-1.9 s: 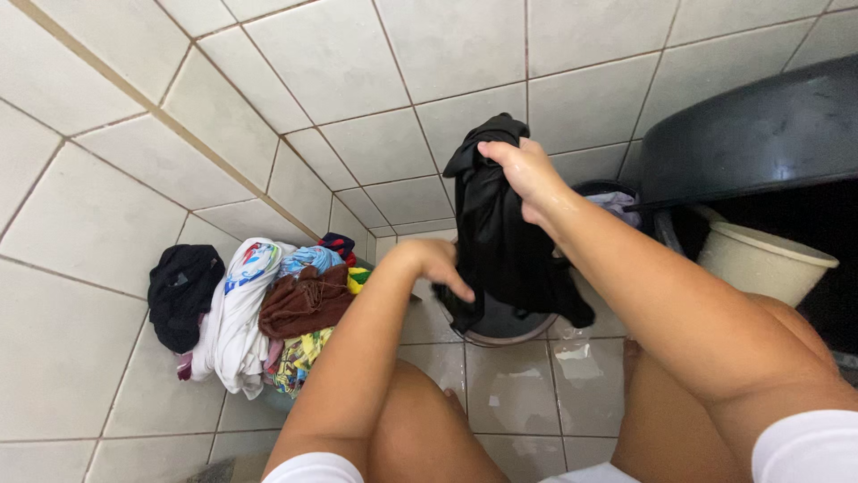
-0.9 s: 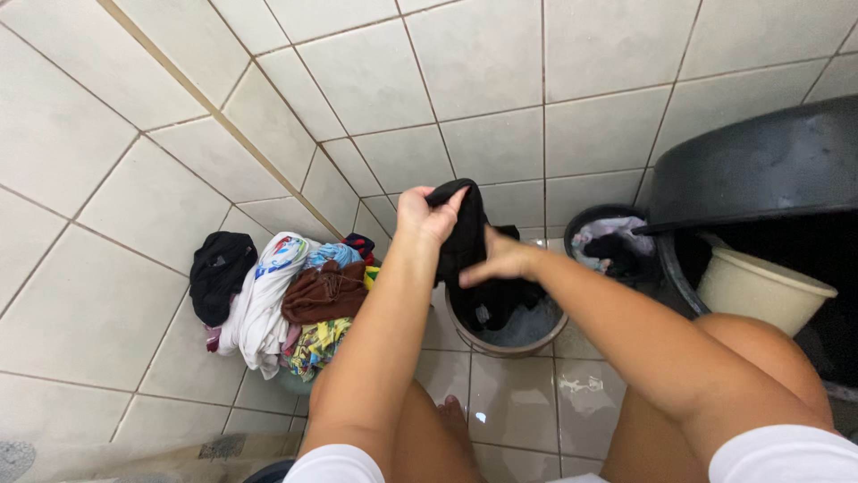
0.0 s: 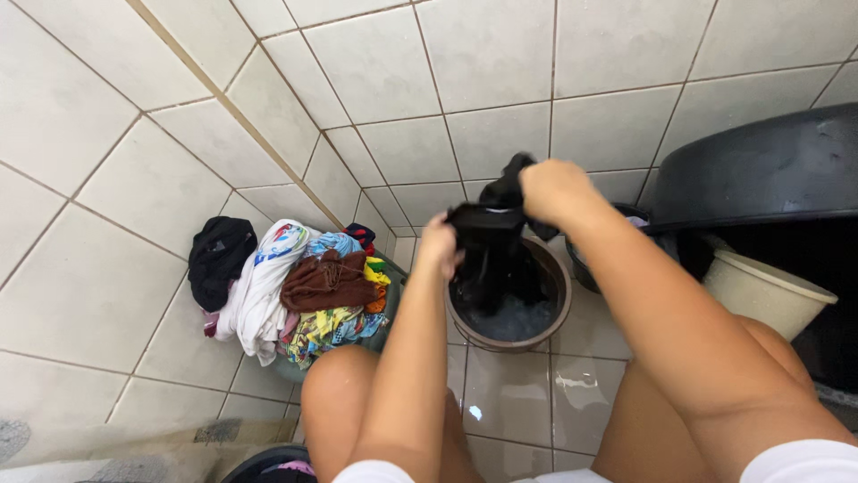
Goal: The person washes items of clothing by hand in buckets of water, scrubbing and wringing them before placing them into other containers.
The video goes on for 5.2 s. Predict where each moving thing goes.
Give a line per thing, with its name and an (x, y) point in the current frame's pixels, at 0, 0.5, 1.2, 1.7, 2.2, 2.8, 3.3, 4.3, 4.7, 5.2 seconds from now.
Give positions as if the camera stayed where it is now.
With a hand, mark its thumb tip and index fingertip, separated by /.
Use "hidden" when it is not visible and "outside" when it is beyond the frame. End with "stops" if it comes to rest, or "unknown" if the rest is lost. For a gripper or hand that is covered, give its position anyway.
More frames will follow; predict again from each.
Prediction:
black garment: (496, 241) (473, 205) (516, 165) (493, 205) (495, 199) (470, 220) (482, 212) (491, 194) (453, 202) (508, 222)
left hand: (455, 227)/(457, 213) (465, 265)/(413, 198) (437, 124)/(443, 124) (473, 124)/(485, 105) (483, 223)/(498, 272) (435, 184)/(468, 169) (468, 177)/(488, 172) (438, 183)/(481, 159) (484, 181)/(496, 187) (514, 268)/(511, 269)
right hand: (532, 209)/(532, 197) (478, 141)/(474, 142) (625, 173)/(605, 171) (485, 228)/(556, 151) (476, 150)/(510, 137) (538, 261)/(499, 226) (564, 239)/(556, 234) (528, 235)/(502, 232) (484, 191)/(491, 178) (459, 311)/(459, 310)

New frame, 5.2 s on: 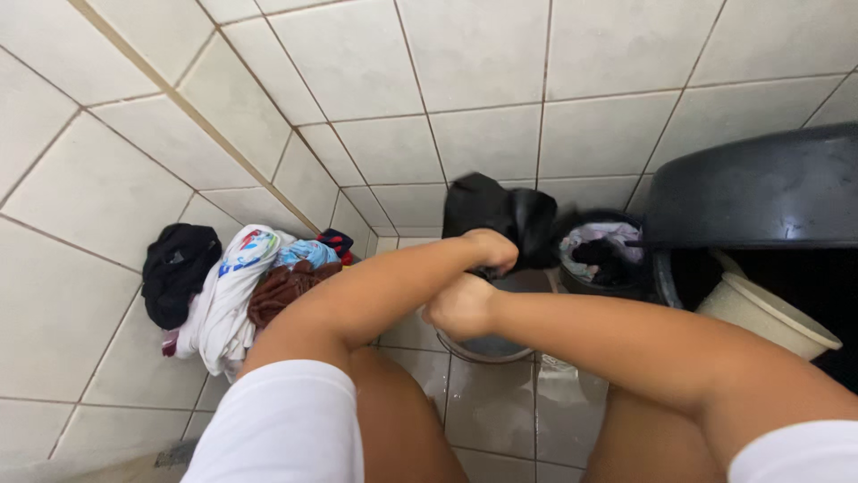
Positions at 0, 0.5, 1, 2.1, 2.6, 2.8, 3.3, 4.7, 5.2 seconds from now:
black garment: (496, 225) (501, 254) (477, 189) (457, 169) (465, 165) (435, 158) (517, 186) (448, 158) (472, 200)
left hand: (501, 272)/(498, 272) (484, 235)/(480, 223) (469, 190)/(475, 163) (504, 171)/(498, 157) (446, 137)/(470, 132) (435, 123)/(462, 126) (509, 229)/(498, 222) (455, 143)/(467, 138) (491, 192)/(506, 200)
right hand: (444, 321)/(443, 320) (439, 275)/(446, 265) (463, 154)/(450, 155) (572, 129)/(514, 136) (527, 138)/(507, 137) (526, 139)/(532, 122) (469, 302)/(449, 285) (536, 136)/(507, 140) (469, 275)/(450, 254)

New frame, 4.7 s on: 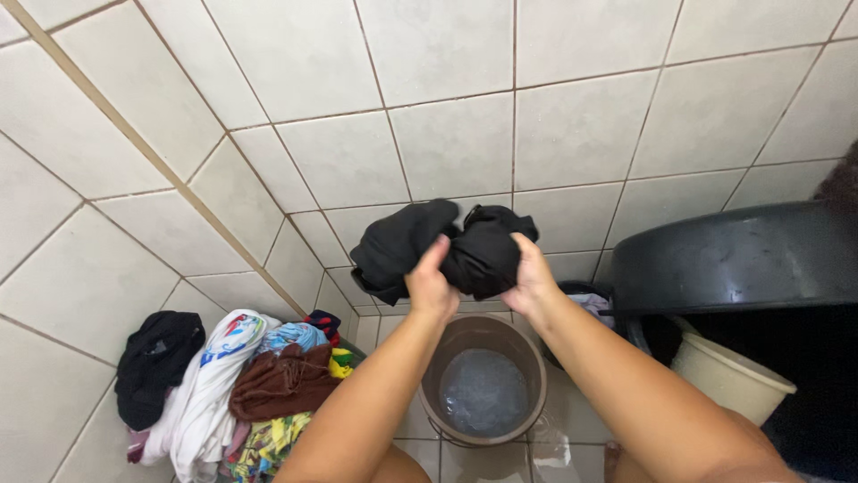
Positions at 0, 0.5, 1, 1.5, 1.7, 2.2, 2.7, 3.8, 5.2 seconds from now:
black garment: (442, 251) (469, 285) (468, 308) (450, 277) (376, 253) outside outside outside outside
brown plastic bucket: (483, 380) (483, 380) (483, 380) (483, 380) (483, 380) (483, 380) (483, 380) (483, 380) (519, 388)
left hand: (443, 238)/(453, 233) (476, 279)/(489, 286) (484, 333)/(474, 331) (454, 284)/(447, 283) (374, 268)/(373, 258) outside outside (332, 372)/(295, 356) (484, 366)/(474, 367)
right hand: (512, 230)/(487, 234) (464, 357)/(447, 337) (469, 399)/(444, 385) (459, 334)/(464, 311) (441, 262)/(416, 269) outside outside (382, 329)/(376, 322) (506, 334)/(501, 327)

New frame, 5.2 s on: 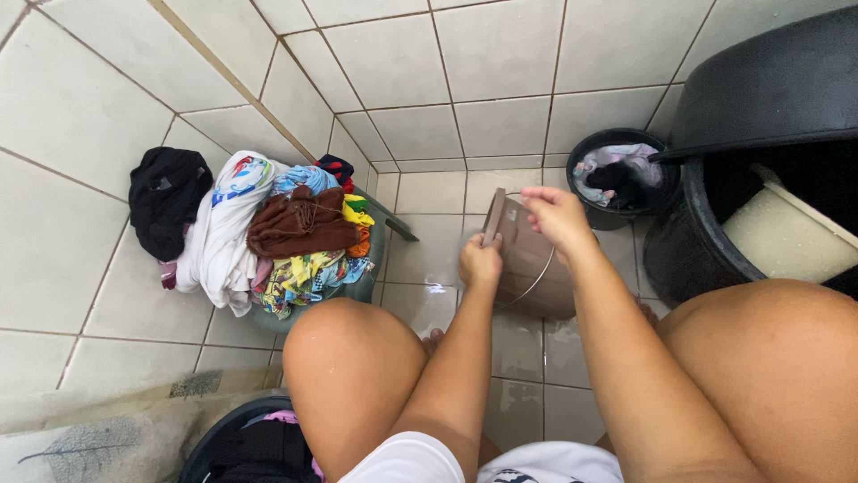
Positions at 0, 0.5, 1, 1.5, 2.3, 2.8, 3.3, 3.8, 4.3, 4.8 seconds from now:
brown plastic bucket: (534, 258) (520, 216) (486, 197) (564, 101) outside outside outside outside outside outside
left hand: (498, 235)/(487, 236) (464, 223)/(466, 225) (434, 236)/(446, 231) (460, 172)/(480, 161) outside outside outside outside outside (829, 393)/(812, 402)
right hand: (527, 201)/(521, 194) (515, 213)/(508, 208) (516, 215)/(508, 211) (595, 202)/(625, 195) outside outside outside outside outside outside

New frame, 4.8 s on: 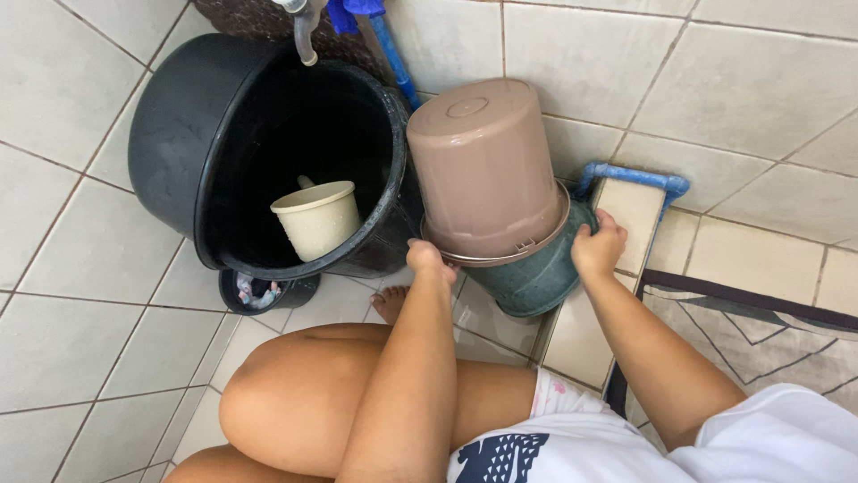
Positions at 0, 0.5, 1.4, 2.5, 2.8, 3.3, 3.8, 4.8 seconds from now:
brown plastic bucket: (485, 172) (482, 168) (414, 226) hidden hidden hidden hidden hidden
dark green plastic basin: (534, 266) (528, 264) (468, 292) hidden hidden hidden hidden hidden
small black pail: (268, 290) (268, 290) (268, 290) (266, 411) (249, 425) stops
small pale lilac garments: (255, 291) (255, 291) (255, 291) (255, 291) (286, 395) (272, 385) (267, 392) (231, 393)
left hand: (413, 243)/(431, 245) (417, 231)/(427, 247) (142, 425)/(146, 417) (264, 426)/(260, 418) (279, 422)/(275, 416) (243, 413)/(239, 419) (289, 424)/(286, 421) (152, 424)/(148, 431)
right hand: (587, 227)/(602, 212) (562, 231)/(575, 210) (140, 412)/(148, 402) (298, 432)/(304, 423) (294, 390)/(287, 383) (232, 399)/(232, 398) (236, 402)/(229, 409) (170, 428)/(156, 419)

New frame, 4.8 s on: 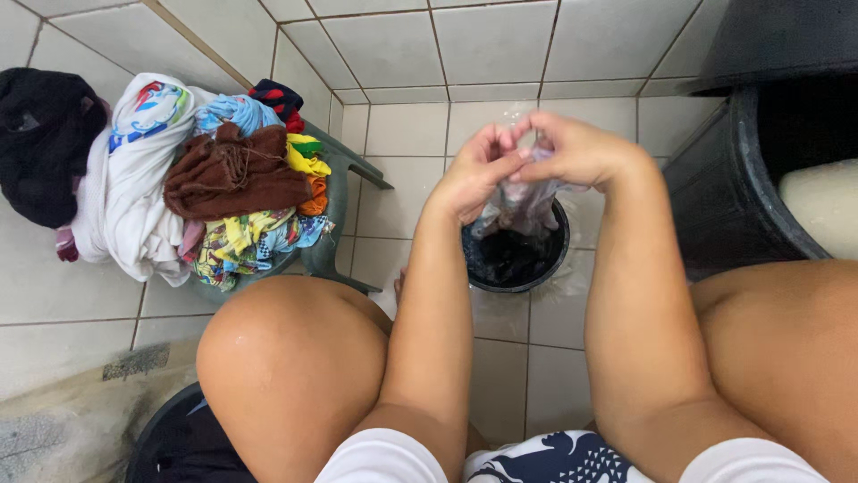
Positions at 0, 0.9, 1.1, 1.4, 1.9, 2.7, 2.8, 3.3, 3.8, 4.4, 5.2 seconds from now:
small pale lilac garments: (520, 190) (509, 186) (535, 164) (559, 178) (500, 211) (510, 185) (511, 198) (494, 217) (518, 168) (532, 198) (520, 184)
left hand: (522, 156)/(507, 151) (472, 200)/(481, 203) (493, 203)/(478, 208) (522, 225)/(499, 211) (490, 220)/(490, 219) (470, 129)/(501, 150) (484, 136)/(507, 168) (490, 255)/(488, 233) (524, 203)/(512, 164) (538, 208)/(575, 156) (542, 165)/(548, 168)
right hand: (519, 177)/(512, 147) (507, 150)/(504, 161) (545, 107)/(536, 120) (554, 129)/(547, 144) (511, 215)/(508, 211) (495, 159)/(502, 130) (493, 189)/(499, 146) (501, 221)/(504, 224) (545, 133)/(537, 102) (529, 154)/(492, 142) (484, 253)/(481, 246)

